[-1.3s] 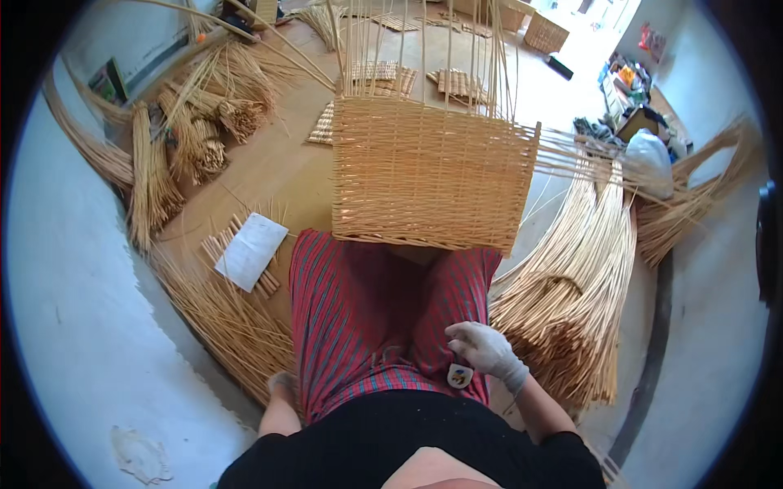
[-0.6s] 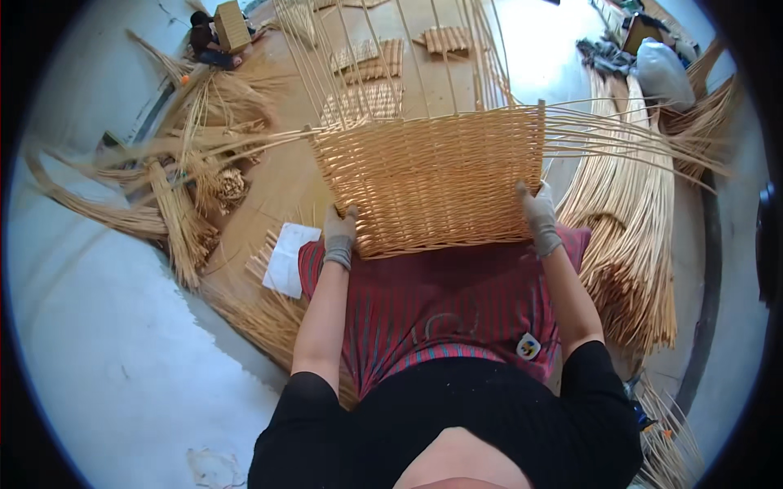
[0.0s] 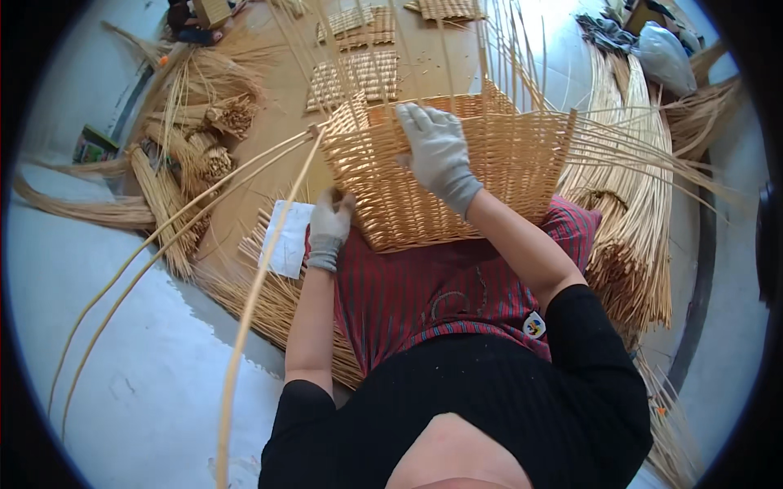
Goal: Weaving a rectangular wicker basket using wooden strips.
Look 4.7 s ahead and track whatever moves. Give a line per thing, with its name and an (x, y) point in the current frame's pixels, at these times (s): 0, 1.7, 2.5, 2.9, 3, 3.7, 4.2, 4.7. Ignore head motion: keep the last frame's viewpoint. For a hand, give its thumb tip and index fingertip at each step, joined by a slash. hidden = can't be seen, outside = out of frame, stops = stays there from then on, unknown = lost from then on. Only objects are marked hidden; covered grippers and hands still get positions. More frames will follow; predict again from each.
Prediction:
long wicker strip: (245, 328) (254, 329) (560, 109) (543, 112) (539, 112) (514, 117) (571, 113) (580, 121)
long wicker strip: (153, 259) (150, 213) (187, 251) (254, 295) (258, 292) (250, 286) stops
left hand: (345, 193)/(336, 185) (299, 133)/(315, 125) (337, 144)/(332, 134) (347, 138)/(336, 147) (350, 138)/(337, 144) (404, 152)/(379, 116) (400, 154)/(381, 112) (408, 130)/(407, 131)
right hand: (400, 149)/(403, 104) (282, 295)/(291, 272) (451, 132)/(451, 128) (322, 46)/(313, 27) (389, 60)/(391, 31) (417, 133)/(423, 124) (411, 134)/(413, 133) (479, 113)/(483, 103)

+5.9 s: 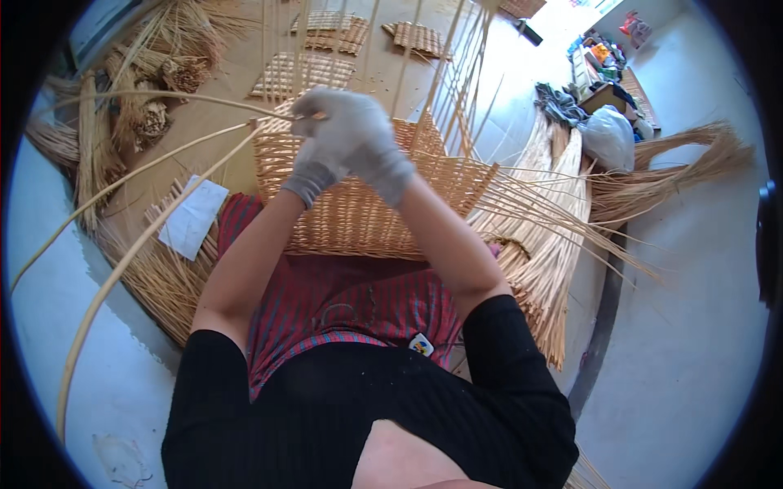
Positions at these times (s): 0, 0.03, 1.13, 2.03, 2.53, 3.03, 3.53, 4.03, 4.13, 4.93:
rectangular wicker basket: (367, 189) (367, 190) (373, 186) (375, 189) (379, 187) (370, 179) (370, 179) (365, 186) (362, 183) (367, 174)
long wicker strip: (171, 94) (169, 98) (111, 214) (292, 337) (187, 319) hidden hidden hidden hidden hidden
long wicker strip: (128, 263) (128, 263) (128, 263) (128, 263) (128, 263) (183, 262) (464, 152) (459, 124) (445, 104) (285, 24)
left hand: (358, 146)/(349, 132) (356, 148)/(347, 135) (259, 142)/(263, 139) (355, 159)/(344, 151) (275, 210)/(285, 194) (224, 344)/(223, 349) (235, 206)/(237, 188) (290, 136)/(312, 109) (296, 136)/(312, 117) (299, 152)/(297, 134)
right hand: (316, 120)/(310, 102) (311, 117)/(306, 97) (323, 141)/(343, 139) (330, 123)/(329, 120) (343, 128)/(338, 120) (209, 217)/(190, 206) (363, 117)/(368, 103) (336, 128)/(352, 127) (338, 127)/(353, 124) (286, 82)/(275, 85)

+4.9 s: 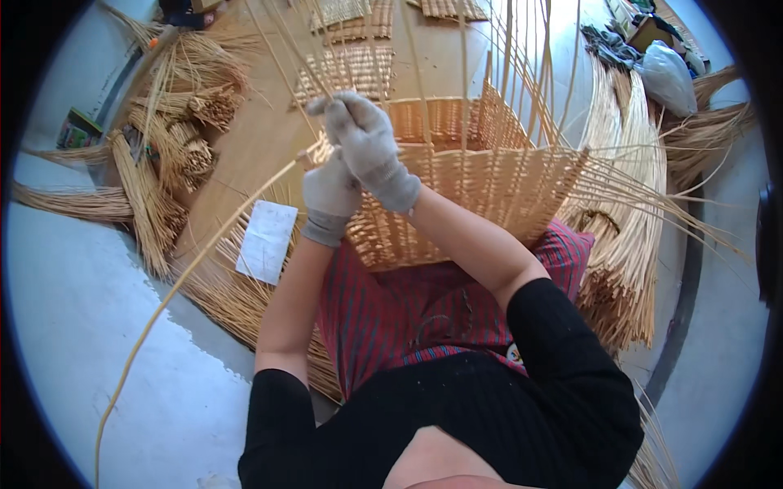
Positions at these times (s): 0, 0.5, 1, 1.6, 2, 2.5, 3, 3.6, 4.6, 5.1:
rectangular wicker basket: (447, 186) (442, 188) (451, 188) (452, 208) (437, 203) (437, 193) stops
long wicker strip: (291, 46) (439, 166) (520, 256) (491, 333) (476, 334) stops
long wicker strip: (171, 293) (171, 293) (171, 293) (171, 293) (156, 313) (487, 156) hidden hidden (265, 182) (338, 316)
left hand: (363, 171)/(356, 153) (348, 140)/(357, 107) (348, 174)/(378, 133) (376, 162)/(384, 123) (291, 155)/(290, 138) (319, 170)/(319, 152) (329, 163)/(340, 148) (390, 174)/(405, 136) (342, 148)/(348, 151) (381, 191)/(375, 172)
right hand: (324, 106)/(311, 113) (494, 184)/(491, 169) (440, 248)/(432, 243) (340, 357)/(331, 359) (234, 264)/(211, 244) (404, 145)/(387, 151) (413, 104)/(422, 65) (406, 57)/(398, 23) (410, 165)/(413, 130) (403, 145)/(417, 139)

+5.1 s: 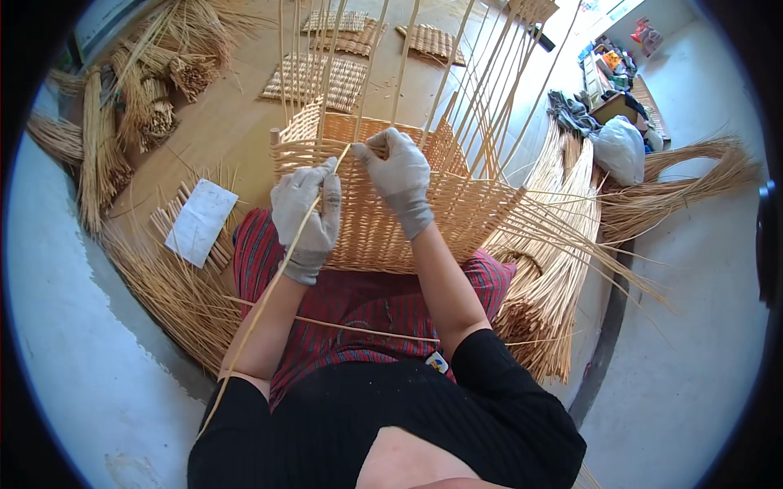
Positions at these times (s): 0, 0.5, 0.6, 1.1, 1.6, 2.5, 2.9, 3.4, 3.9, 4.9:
rectangular wicker basket: (385, 198) (387, 198) (388, 199) (389, 207) (393, 215) (392, 217) (392, 217) (387, 203) (398, 203) (390, 199)
long wicker strip: (391, 335) (391, 335) (391, 335) (391, 335) (391, 335) (372, 287) hidden hidden hidden hidden
long wicker strip: (269, 291) (310, 329) (308, 332) (224, 176) (306, 109) (292, 252) hidden hidden hidden hidden
left hand: (334, 181)/(333, 163) (382, 180)/(373, 150) (391, 188)/(381, 163) (320, 186)/(329, 181) (354, 139)/(353, 114) (310, 295)/(304, 285) (171, 298)/(175, 298) (227, 235)/(227, 217) (337, 140)/(341, 135) (303, 161)/(330, 123)
right hand: (361, 149)/(374, 148) (375, 144)/(370, 138) (380, 146)/(369, 140) (377, 146)/(365, 130) (408, 119)/(407, 100) (376, 289)/(368, 277) (343, 261)/(340, 242) (381, 152)/(383, 124) (378, 150)/(378, 117) (313, 167)/(336, 139)

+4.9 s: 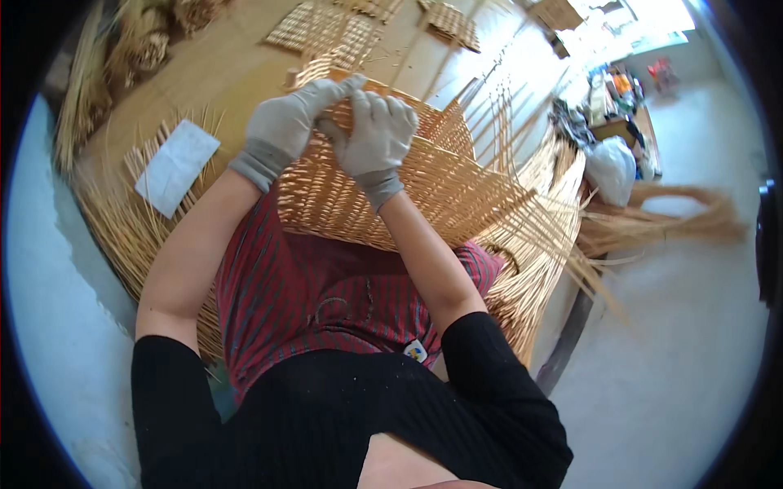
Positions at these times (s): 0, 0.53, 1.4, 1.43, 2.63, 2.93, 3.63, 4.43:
rectangular wicker basket: (394, 171) (395, 177) (395, 177) (395, 177) (401, 172) (371, 163) (471, 186) (428, 156)
left hand: (311, 113)/(353, 77) (339, 210)/(341, 168) (376, 240)/(396, 216) (376, 239)/(396, 216) (476, 197)/(495, 166) (472, 183)/(483, 148) (475, 262)/(457, 196) (311, 138)/(306, 120)
right hand: (322, 122)/(354, 96) (395, 436)/(385, 467) outside outside (450, 234)/(439, 226) (457, 228)/(451, 222) (450, 248)/(438, 242) (508, 204)/(502, 213)

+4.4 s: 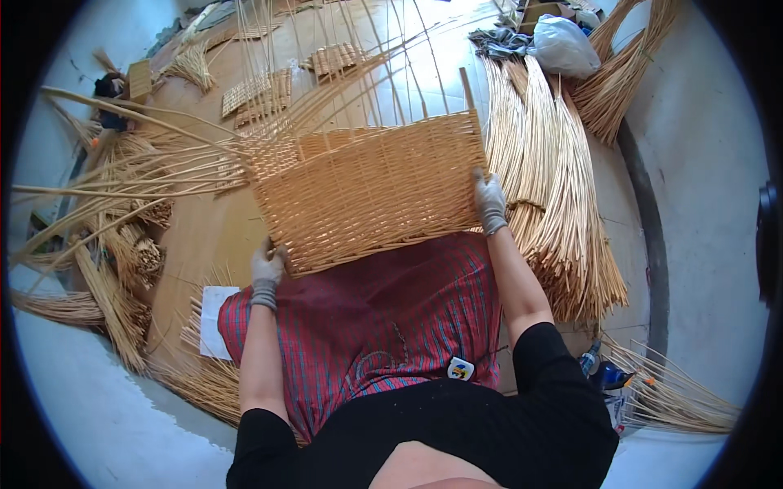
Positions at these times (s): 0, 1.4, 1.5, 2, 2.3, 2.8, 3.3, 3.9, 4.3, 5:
rectangular wicker basket: (369, 189) (322, 232) (322, 232) (328, 237) stops
small tape measure: (460, 369) (460, 369) (460, 369) (432, 338) (363, 345) (346, 351) (334, 154) (302, 142) (328, 140) (452, 120)
left hand: (282, 246)/(273, 235) (334, 230)/(314, 204) (313, 244)/(288, 221) (259, 303)/(242, 294) (350, 328)/(367, 320) (343, 348)/(344, 348) (161, 245)/(165, 235) (179, 227)/(183, 220) (181, 224)/(184, 218) (178, 229)/(180, 223)
right hand: (472, 167)/(481, 177) (408, 225)/(398, 193) (413, 251)/(399, 215) (426, 326)/(411, 318) (346, 308)/(337, 311) (334, 353)/(345, 335) (319, 153)/(338, 156) (288, 142)/(309, 139) (317, 145)/(324, 138) (435, 121)/(453, 124)

